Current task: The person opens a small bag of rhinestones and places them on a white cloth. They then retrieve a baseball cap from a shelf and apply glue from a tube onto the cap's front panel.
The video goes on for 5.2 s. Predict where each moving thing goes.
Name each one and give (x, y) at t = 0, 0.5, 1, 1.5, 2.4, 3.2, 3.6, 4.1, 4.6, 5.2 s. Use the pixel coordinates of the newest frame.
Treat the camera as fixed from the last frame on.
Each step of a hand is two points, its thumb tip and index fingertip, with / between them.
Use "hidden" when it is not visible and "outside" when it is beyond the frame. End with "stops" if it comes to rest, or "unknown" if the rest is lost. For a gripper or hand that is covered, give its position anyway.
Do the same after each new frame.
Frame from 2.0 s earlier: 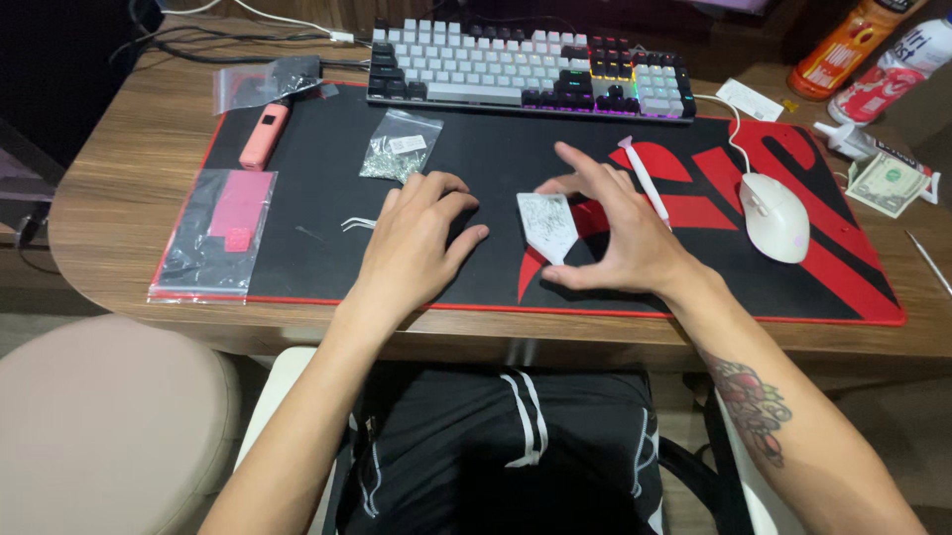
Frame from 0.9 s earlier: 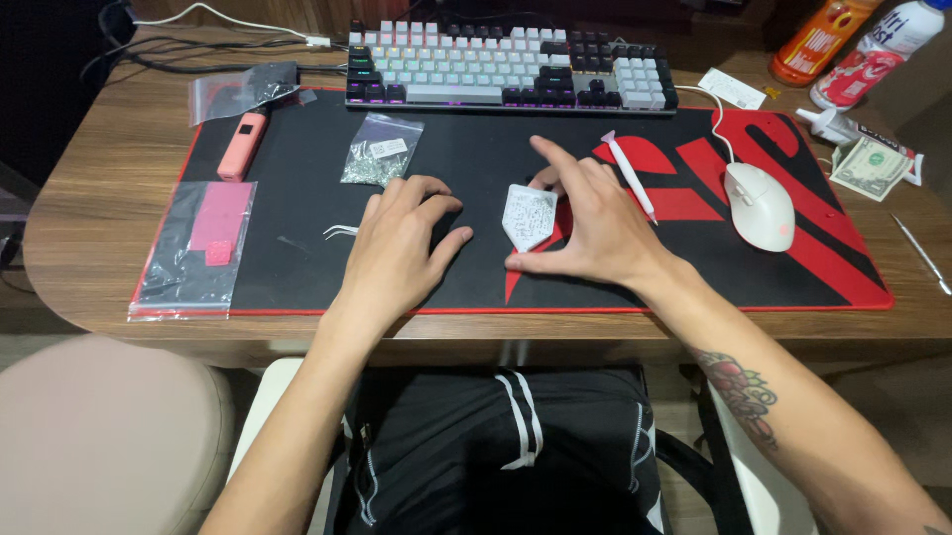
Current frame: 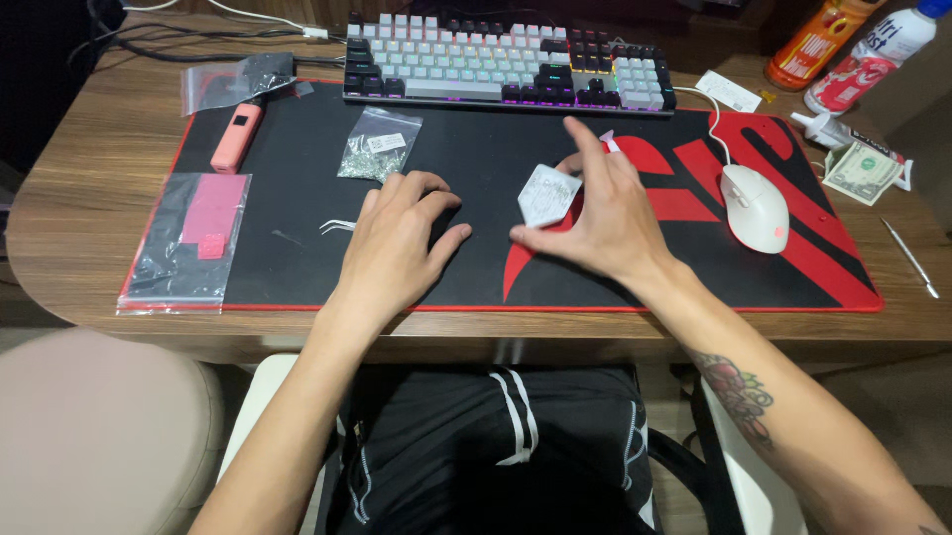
small white rhinestone tray: (547, 196) (563, 180) (546, 200) (556, 189) (559, 188) (534, 216) (523, 223) stops
left hand: (461, 233)/(455, 210) (461, 234)/(455, 210) (462, 235)/(456, 210) (464, 235)/(456, 210) (465, 233)/(459, 209) (499, 248)/(493, 212) (489, 243)/(490, 222) (294, 177)/(298, 117) (371, 162)/(331, 131) (417, 158)/(411, 131)
right hand: (521, 239)/(568, 119) (533, 224)/(590, 108) (518, 246)/(568, 125) (528, 231)/(583, 114) (523, 232)/(580, 126) (528, 263)/(578, 167) (537, 271)/(574, 182) (581, 269)/(600, 207) (582, 272)/(586, 228) outside

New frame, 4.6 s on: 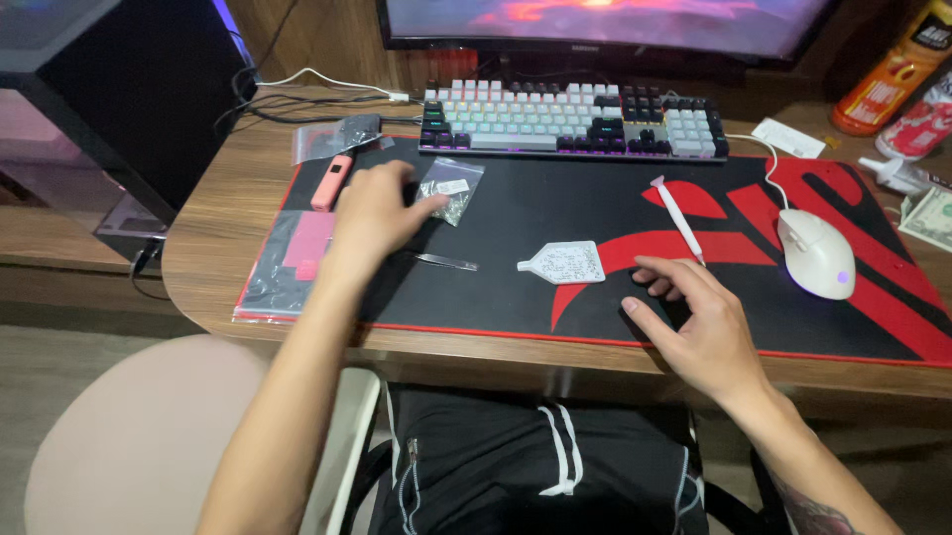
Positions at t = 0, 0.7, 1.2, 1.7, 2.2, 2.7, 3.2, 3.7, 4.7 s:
orange drink bottle: (892, 74) (892, 74) (942, 13) (931, 195) (921, 376) outside outside outside hidden
blue screw cap of the orange bottle: hidden outside outside hidden hidden hidden (519, 168) (519, 168) (528, 39)
left hand: (440, 201)/(409, 175) (480, 198)/(476, 175) (498, 173)/(494, 152) (643, 124)/(647, 70) outside/(938, 280) (817, 119)/(829, 124) (519, 193)/(512, 161) (512, 193)/(509, 155) outside
right hand: (630, 306)/(634, 264) outside (911, 2)/outside unknown

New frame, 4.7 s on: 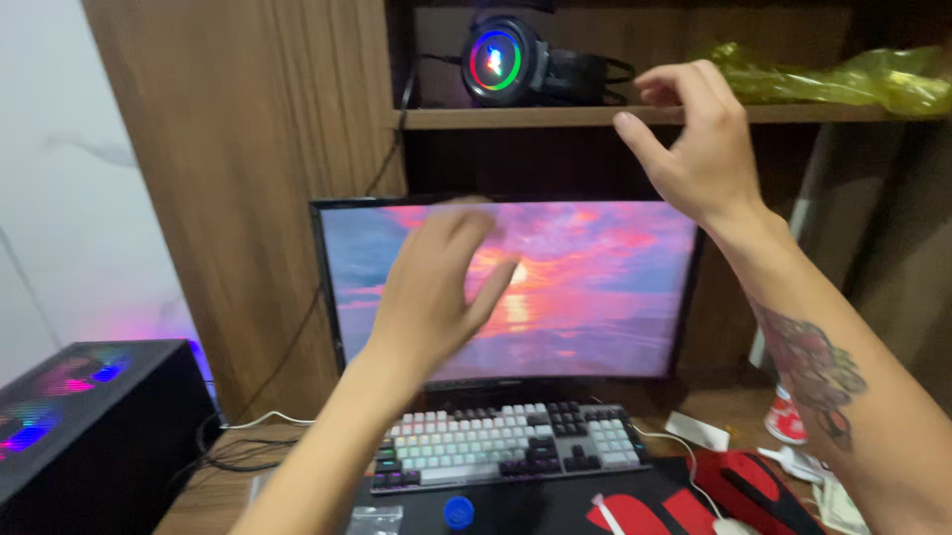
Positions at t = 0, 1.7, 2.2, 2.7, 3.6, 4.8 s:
black and white baseball cap: hidden hidden outside outside (512, 396) (565, 480)
left hand: (513, 264)/(495, 242) (532, 152)/(532, 105) outside outside (486, 467)/(526, 438) outside/(450, 533)

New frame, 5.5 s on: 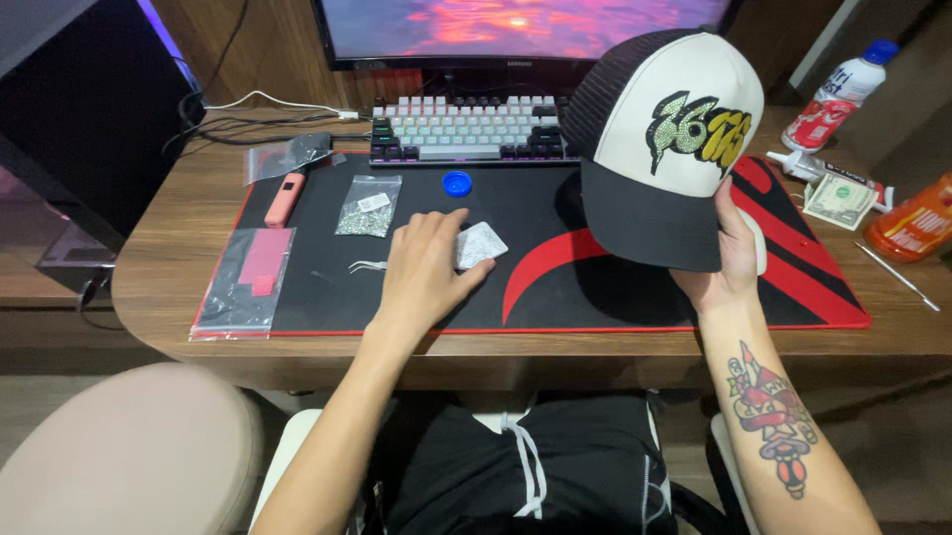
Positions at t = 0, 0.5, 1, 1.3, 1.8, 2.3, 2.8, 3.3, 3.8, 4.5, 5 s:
small white rhinestone tray: (479, 245) (547, 276) (555, 280) (559, 282) (566, 285) stops
black and white baseball cap: (666, 146) (648, 145) (559, 172) (478, 227) (408, 212) (56, 192) (29, 210) (92, 188) (394, 234) (427, 255) (427, 255)
curved metal tweezers: (370, 266) (370, 266) (370, 266) (370, 266) (377, 271) (382, 275) (480, 220) (523, 216) (561, 213) (550, 212) (541, 211)
white rhinestone picker pen: (614, 209) (614, 209) (614, 209) (614, 209) (614, 209) (614, 209) (614, 209) (613, 208) (612, 207) (530, 235) (505, 241)
left hand: (484, 271)/(463, 217) (548, 308)/(537, 245) (471, 275)/(472, 211) (431, 230)/(457, 214) (345, 197)/(373, 189) outside outside outside/(31, 172) (303, 207)/(346, 220) (492, 287)/(499, 237) (503, 255)/(522, 228)
right hand: (725, 175)/(686, 158) (711, 175)/(673, 159) (623, 197)/(587, 186) (554, 231)/(522, 223) (546, 243)/(525, 233) (413, 281)/(408, 258) (487, 223)/(490, 217) (514, 229)/(513, 206) (617, 225)/(623, 223) (539, 240)/(527, 221) (547, 212)/(545, 189)

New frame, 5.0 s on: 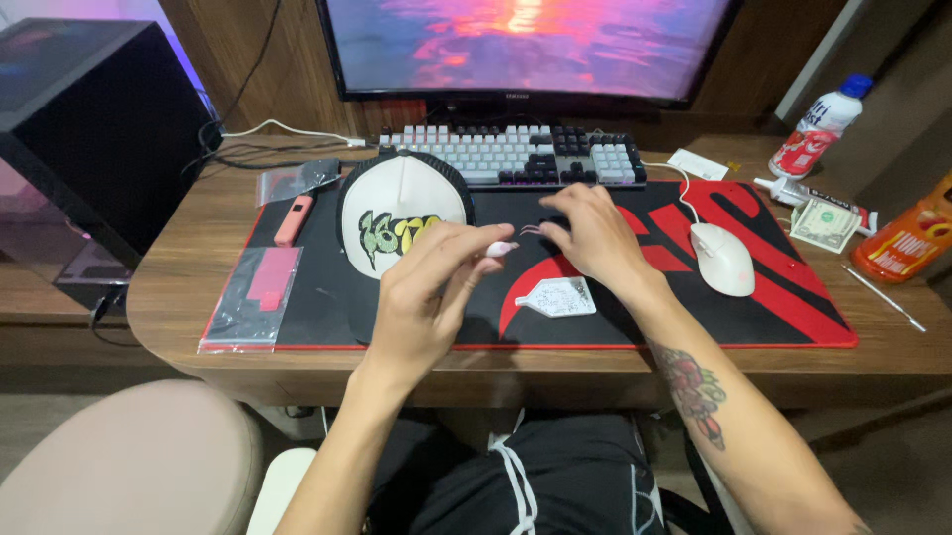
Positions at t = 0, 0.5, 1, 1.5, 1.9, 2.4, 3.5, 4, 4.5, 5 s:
curved metal tweezers: (535, 229) (576, 243) (626, 345) (606, 376) (614, 355) (615, 337) (618, 343) (639, 379) (638, 378) (657, 377)
white rhinestone picker pen: (497, 250) (465, 315) (525, 367) hidden hidden hidden hidden hidden hidden hidden
left hand: (493, 260)/(510, 235) (521, 302)/(534, 293) (573, 377)/(568, 357) (581, 375)/(575, 356) (579, 370)/(576, 353) (566, 356)/(580, 345) (568, 362)/(587, 346) (598, 415)/(589, 380) (597, 416)/(590, 377) (587, 395)/(588, 363)
right hand: (541, 229)/(539, 207) (584, 269)/(584, 235) (629, 380)/(610, 363) (630, 396)/(607, 369) (633, 381)/(605, 367) (634, 364)/(603, 353) (641, 358)/(602, 358) (662, 400)/(621, 379) (656, 397)/(620, 374) (687, 373)/(633, 350)

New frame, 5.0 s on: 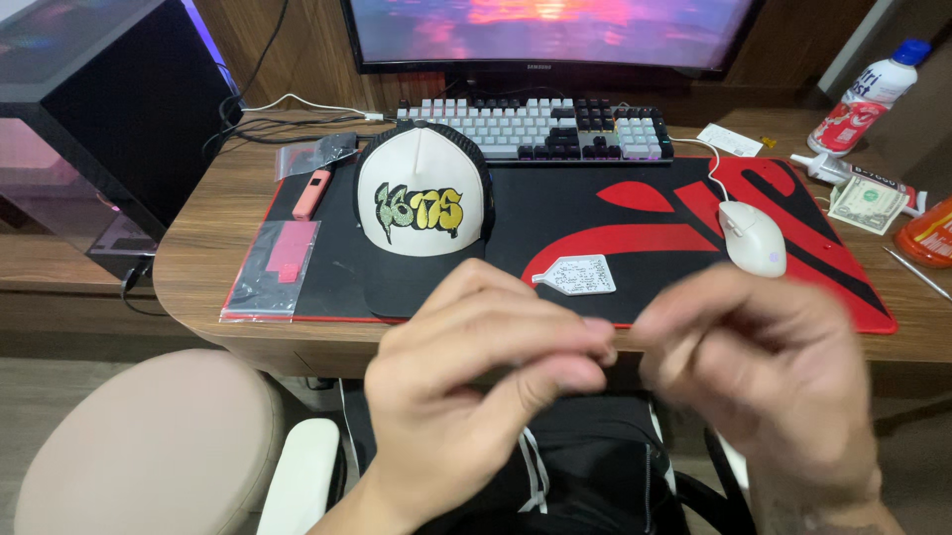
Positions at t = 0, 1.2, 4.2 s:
black and white baseball cap: (422, 218) (422, 218) (465, 290)
curved metal tweezers: (672, 357) (672, 231) (672, 231)
white rhinestone picker pen: hidden (494, 308) (777, 271)
left hand: (596, 373)/(599, 339) (486, 242)/(499, 240) outside/(318, 436)
right hand: (706, 353)/(649, 329) (498, 345)/(535, 316) (718, 211)/(699, 198)

